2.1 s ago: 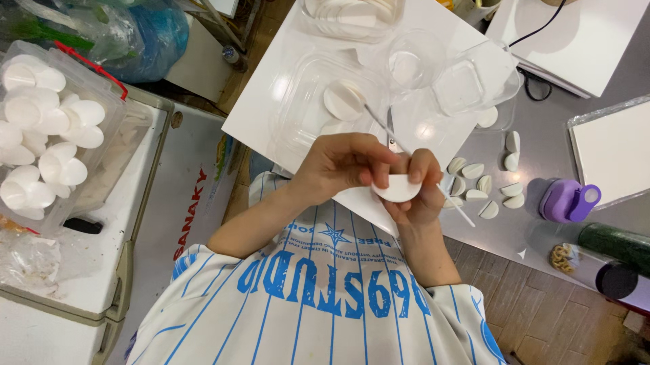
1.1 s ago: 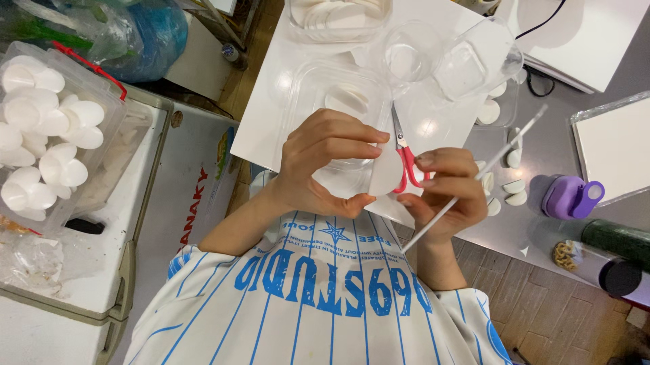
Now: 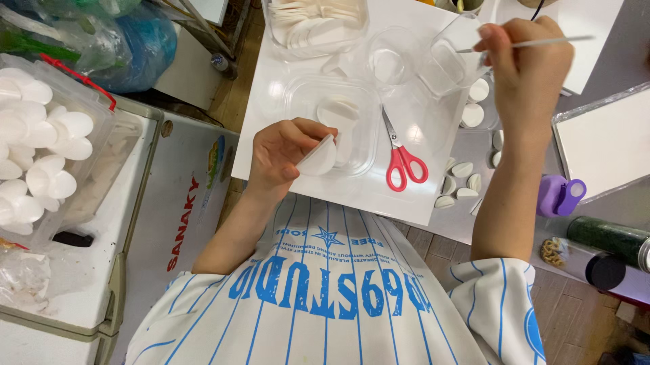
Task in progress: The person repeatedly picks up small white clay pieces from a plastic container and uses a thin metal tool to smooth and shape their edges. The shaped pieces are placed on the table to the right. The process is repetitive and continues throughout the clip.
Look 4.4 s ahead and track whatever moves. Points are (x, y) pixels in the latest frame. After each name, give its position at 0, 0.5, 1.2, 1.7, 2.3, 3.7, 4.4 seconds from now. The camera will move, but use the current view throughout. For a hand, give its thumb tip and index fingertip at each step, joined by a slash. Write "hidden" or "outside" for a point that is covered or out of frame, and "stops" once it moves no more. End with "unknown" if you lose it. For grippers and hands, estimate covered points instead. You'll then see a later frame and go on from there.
thin white-handled brush tool: (526, 44) (535, 45) (478, 204) (546, 74) (483, 182) (442, 175) (437, 172)
white folded half-round piece: (318, 157) (316, 138) (363, 174) (353, 141) hidden (410, 174) (406, 169)
left hand: (300, 173)/(311, 147) (290, 148)/(307, 130) (331, 171)/(355, 159) (340, 171)/(340, 116) (342, 160)/(384, 117) (326, 113)/(332, 108) (330, 113)/(317, 110)
right hand: (489, 29)/(482, 48) (483, 32)/(480, 49) (429, 230)/(413, 185) (507, 69)/(492, 77) (443, 188)/(423, 154) (422, 172)/(421, 173) (418, 168)/(418, 170)

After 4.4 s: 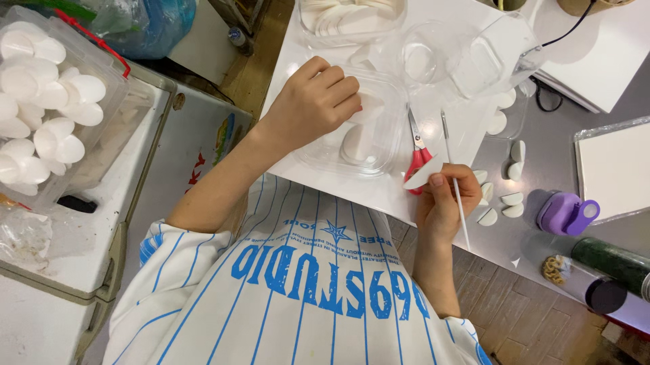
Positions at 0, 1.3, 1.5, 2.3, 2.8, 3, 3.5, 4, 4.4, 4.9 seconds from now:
thin white-handled brush tool: (455, 180) (449, 181) (460, 179) (467, 155) (464, 155) (462, 156) (464, 171) (439, 147) (432, 170) (437, 156)
white folded half-round piece: (424, 173) (417, 174) (419, 171) (411, 128) (411, 129) (406, 130) (398, 151) (390, 156) (380, 166) (367, 113)
left hand: (356, 106)/(343, 102) (347, 6)/(341, 8) (352, 7)/(343, 5) (389, 135)/(374, 141) (391, 138)/(377, 142) (403, 151)/(392, 148) (392, 137)/(383, 113) (387, 156)/(379, 124) (364, 156)/(363, 146) (352, 119)/(360, 104)
right hand: (437, 174)/(436, 175) (427, 175)/(430, 176) (430, 172)/(441, 174) (421, 131)/(443, 146) (418, 131)/(442, 148) (415, 137)/(442, 152) (407, 156)/(434, 172) (386, 156)/(407, 148) (404, 155)/(411, 159) (394, 146)/(412, 146)

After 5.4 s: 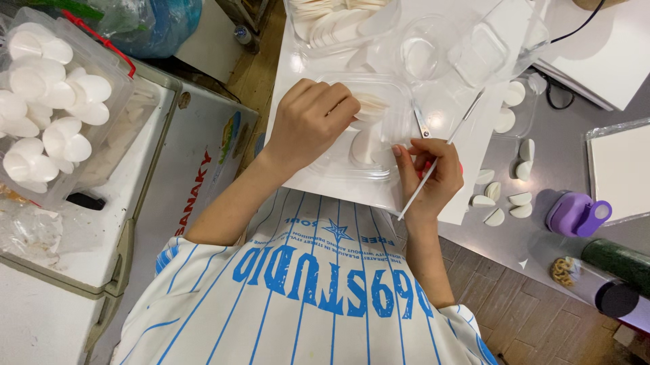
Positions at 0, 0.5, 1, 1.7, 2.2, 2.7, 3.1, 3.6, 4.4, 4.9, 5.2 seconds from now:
thin white-handled brush tool: (441, 155) (428, 161) (428, 169) (426, 171) (425, 170) (424, 171) (450, 170) (446, 168) (440, 176) (466, 177) (461, 184)
white folded half-round piece: (368, 148) (372, 150) (381, 149) (380, 151) (378, 151) (376, 152) (394, 148) (391, 147) (401, 178) (420, 170) (407, 182)
left hand: (355, 113)/(347, 111) (357, 145)/(357, 142) (338, 20)/(340, 22) (340, 11)/(344, 13) (356, 41)/(372, 16) (367, 28)/(376, 16) (376, 126)/(374, 116) (378, 134)/(380, 118) (384, 161)/(411, 144) (392, 202)/(407, 187) (396, 207)/(409, 166)
right hand: (394, 144)/(415, 143) (381, 160)/(401, 146) (399, 152)/(405, 147) (398, 152)/(404, 147) (398, 152)/(403, 147) (396, 153)/(403, 149) (418, 149)/(427, 150) (421, 149)/(424, 145) (445, 181)/(419, 172) (424, 169)/(439, 158) (415, 179)/(429, 162)

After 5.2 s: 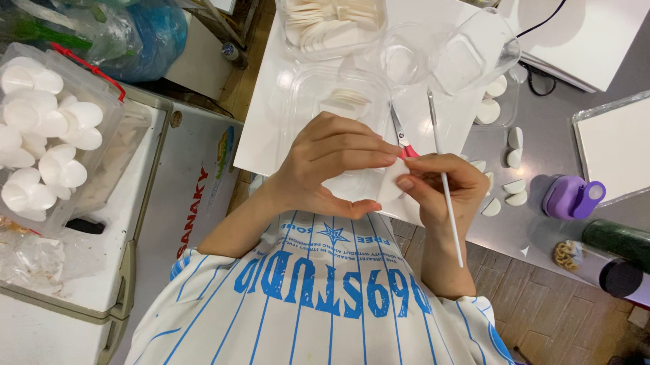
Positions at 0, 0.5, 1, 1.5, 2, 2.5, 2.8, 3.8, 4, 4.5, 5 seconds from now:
thin white-handled brush tool: (445, 178) (422, 197) (518, 39) (502, 216) (480, 225) (425, 147) (383, 110) (429, 196) (431, 197) (441, 167) (415, 142)
white folded half-round piece: (394, 180) (365, 178) (328, 168) (360, 190) (372, 206) (257, 138) (240, 138) (343, 166) (346, 166) (355, 161) (344, 157)
left hand: (383, 206)/(389, 165) (349, 199)/(358, 154) (305, 184)/(321, 153) (331, 194)/(359, 174) (339, 204)/(369, 187) (231, 156)/(262, 119) (215, 155)/(239, 120) (329, 184)/(334, 155) (332, 188)/(337, 160) (344, 171)/(346, 154) (347, 163)/(340, 154)
right hand: (401, 177)/(412, 159) (384, 209)/(389, 183) (496, 32)/(496, 51) (567, 245)/(523, 202) (492, 256)/(466, 215) (399, 148)/(400, 136) (347, 131)/(354, 120) (353, 182)/(352, 178) (353, 184)/(354, 179) (359, 168)/(364, 168) (356, 162)/(368, 149)

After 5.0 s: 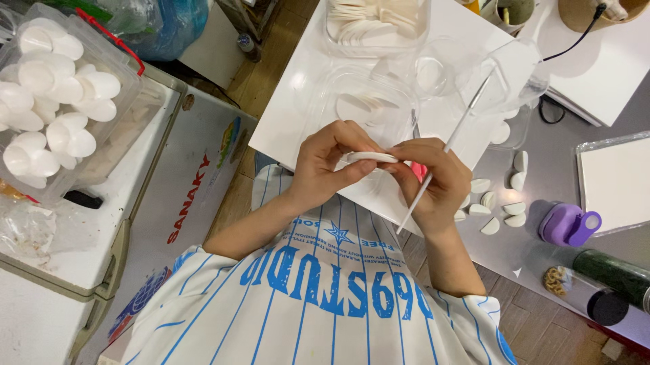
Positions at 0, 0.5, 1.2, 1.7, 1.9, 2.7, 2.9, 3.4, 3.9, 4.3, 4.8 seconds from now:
thin white-handled brush tool: (445, 152) (507, 127) (594, 165) (500, 220) (490, 227) (464, 208) (460, 208) (457, 208) (456, 203) (445, 195) (444, 196)
white folded half-round piece: (372, 158) (375, 142) (370, 157) (382, 175) (382, 173) (424, 211) (420, 210) (416, 210) (412, 201) (391, 175) (393, 168)
left hand: (374, 164)/(369, 155) (356, 152)/(364, 136) (361, 150)/(370, 139) (372, 165)/(380, 154) (372, 161)/(379, 149) (348, 104)/(354, 95) (348, 104)/(345, 98) (350, 101)/(337, 104) (346, 107)/(333, 108) (370, 167)/(354, 168) (377, 176)/(364, 179)
right hand: (381, 165)/(396, 153) (504, 145)/(493, 89) (595, 165)/(539, 115) (479, 218)/(461, 186) (463, 223)/(446, 196) (435, 212)/(438, 198) (432, 213)/(435, 197) (425, 207)/(430, 194) (426, 198)/(434, 190) (408, 176)/(421, 174) (409, 169)/(421, 167)

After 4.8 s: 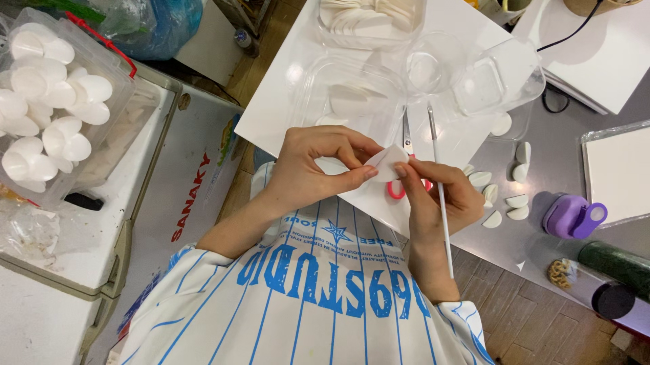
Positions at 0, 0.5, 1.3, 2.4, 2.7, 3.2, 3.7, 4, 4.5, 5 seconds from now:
thin white-handled brush tool: (441, 192) (433, 191) (433, 182) (453, 180) (441, 183) (441, 182) (442, 196) (445, 192) (438, 197) (533, 223)
white folded half-round piece: (388, 165) (390, 160) (394, 172) (400, 169) (401, 187) (400, 183) (396, 170) (401, 173) (407, 175) (534, 201)
left hand: (371, 174)/(358, 177) (382, 178)/(375, 173) (387, 180)/(382, 169) (403, 197)/(413, 147) (386, 222)/(405, 169) (375, 214)/(399, 168) (395, 193)/(404, 152) (398, 195)/(409, 158) (404, 198)/(422, 170) (359, 144)/(359, 90)
right hand: (405, 165)/(417, 163) (398, 163)/(411, 161) (383, 192)/(400, 171) (420, 193)/(430, 173) (416, 203)/(429, 186) (413, 198)/(430, 182) (424, 218)/(423, 188) (425, 213)/(425, 189) (396, 202)/(424, 197) (527, 197)/(538, 212)

